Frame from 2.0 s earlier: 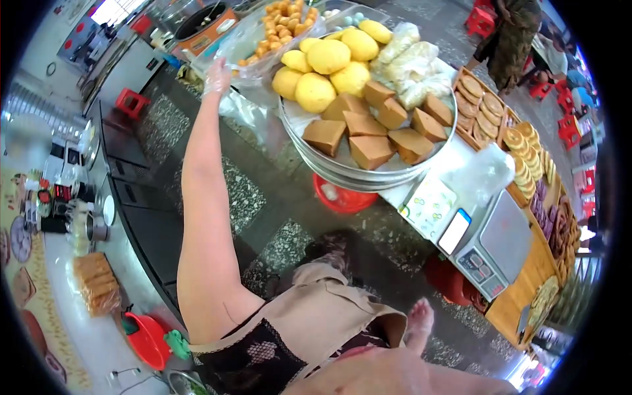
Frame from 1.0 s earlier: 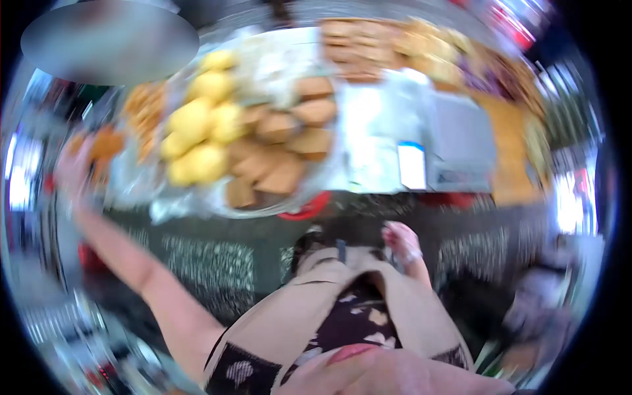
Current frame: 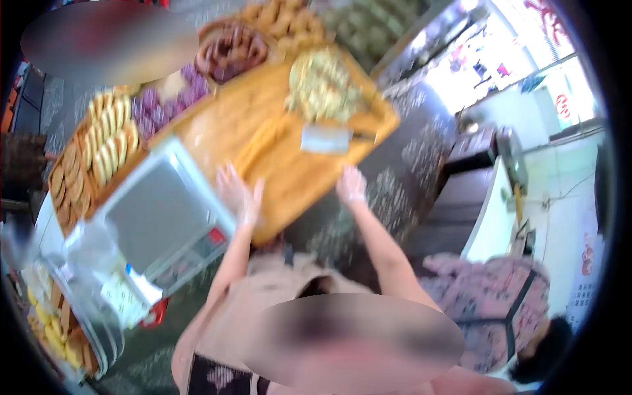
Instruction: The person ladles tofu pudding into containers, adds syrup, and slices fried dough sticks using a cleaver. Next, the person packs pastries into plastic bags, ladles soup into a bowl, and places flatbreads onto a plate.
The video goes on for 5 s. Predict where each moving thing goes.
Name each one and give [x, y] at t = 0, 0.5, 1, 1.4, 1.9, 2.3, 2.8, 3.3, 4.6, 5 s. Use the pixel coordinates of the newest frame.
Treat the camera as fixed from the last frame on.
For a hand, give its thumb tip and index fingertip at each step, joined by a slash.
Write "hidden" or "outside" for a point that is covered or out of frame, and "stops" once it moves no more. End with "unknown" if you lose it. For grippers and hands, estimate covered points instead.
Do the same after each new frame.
fried dough stick: [255, 147] [267, 134] [258, 141] [258, 140] [277, 124] [277, 128] [281, 121] [284, 122] [240, 168] [219, 130]
steel cleaver with black handle: [330, 139] [324, 145] [262, 133] [245, 137] [308, 93] [278, 125] [300, 139] [320, 139] stops
left hand: [257, 181]/[228, 167] [254, 163]/[237, 147] [253, 163]/[237, 147] [249, 168]/[236, 150] [298, 145]/[276, 119] [288, 148]/[255, 126] [268, 163]/[242, 145] [277, 162]/[243, 140] [257, 175]/[230, 160] [207, 154]/[198, 156]
right hand: [341, 179]/[344, 167] [348, 150]/[345, 145] [286, 146]/[288, 141] [264, 150]/[269, 150] [322, 111]/[327, 110] [296, 136]/[300, 135] [326, 139]/[328, 137] [435, 5]/[434, 3] [263, 124]/[255, 114] [290, 127]/[262, 115]

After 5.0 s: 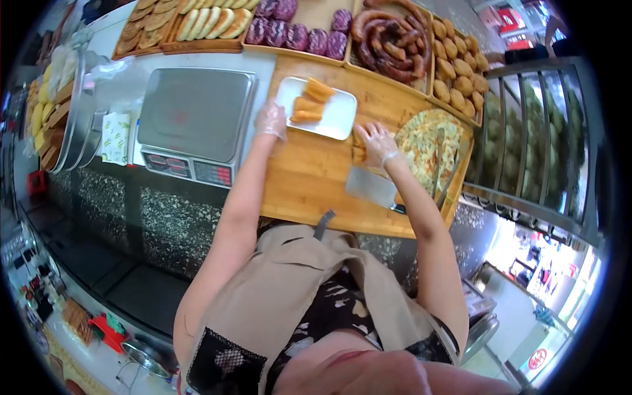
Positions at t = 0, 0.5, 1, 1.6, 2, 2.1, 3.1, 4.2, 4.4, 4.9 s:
fried dough stick: [310, 102] [324, 104] outside [106, 34] [88, 51] hidden hidden hidden hidden hidden
white rectangular plate: [316, 109] [318, 104] [132, 3] [104, 35] [87, 51] hidden hidden hidden hidden hidden
white rectangular plate: hidden hidden hidden hidden hidden hidden hidden [545, 284] [539, 268] [549, 226]
left hand: [283, 106]/[274, 99] [268, 121]/[265, 118] [113, 36]/[114, 39] [146, 30]/[143, 32] outside outside unknown
right hand: [368, 159]/[359, 125] [346, 120]/[358, 68] [267, 70]/[278, 43] [238, 115]/[253, 113] [327, 230]/[334, 225] [352, 262]/[358, 257] [457, 296]/[456, 293] [527, 293]/[527, 290] [532, 275]/[531, 273] [546, 234]/[544, 234]

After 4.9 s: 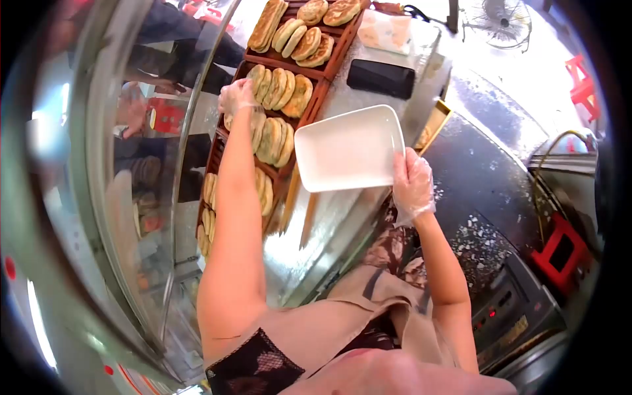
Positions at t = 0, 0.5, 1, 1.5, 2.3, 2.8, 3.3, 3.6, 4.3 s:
white rectangular plate: [350, 148] [324, 91] [376, 138] [390, 167] [383, 168] [395, 171] [371, 174] [341, 170] [321, 191]
round golden flatbread: [275, 141] [275, 141] [275, 141] [275, 141] [275, 141] [270, 133] [264, 131] [254, 137] [329, 178]
round golden flatbread: [267, 139] [267, 139] [267, 139] [267, 139] [267, 139] [262, 132] [257, 130] [259, 146] [325, 205]
left hand: [253, 82]/[246, 82] [252, 70]/[246, 75] [247, 139]/[240, 138] [284, 150]/[271, 146] [255, 140]/[253, 136] [286, 148]/[272, 147] [269, 146]/[265, 138] [240, 141]/[244, 140] [277, 226]/[281, 218]
right hand: [398, 153]/[399, 164] [356, 89]/[361, 96] [417, 131]/[419, 139] [439, 156]/[439, 166] [431, 158]/[433, 166] [441, 164]/[443, 172] [416, 166]/[418, 171] [376, 150]/[382, 153] [365, 158]/[365, 170]

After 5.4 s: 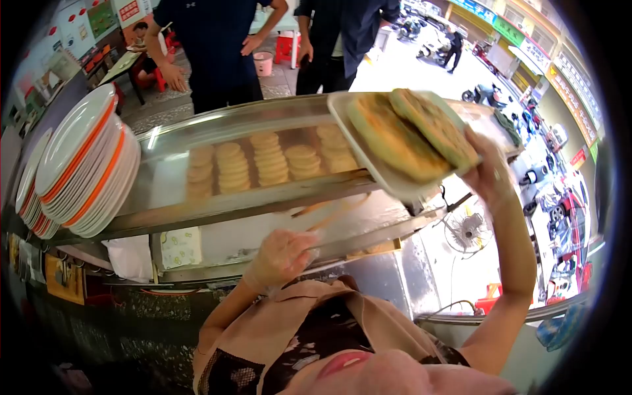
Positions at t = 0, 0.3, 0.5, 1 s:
white rectangular plate: [403, 143] [295, 65] [261, 59] [222, 56]
round golden flatbread: [434, 128] [316, 52] [275, 47] [230, 44]
round golden flatbread: [393, 138] [281, 64] [242, 60] [204, 59]
left hand: [306, 254]/[314, 240] [218, 264]/[218, 253] [154, 269]/[151, 259] [59, 252]/[49, 235]
right hand: [469, 124]/[457, 136] [352, 47]/[352, 64] [309, 39]/[305, 54] [260, 35]/[256, 45]

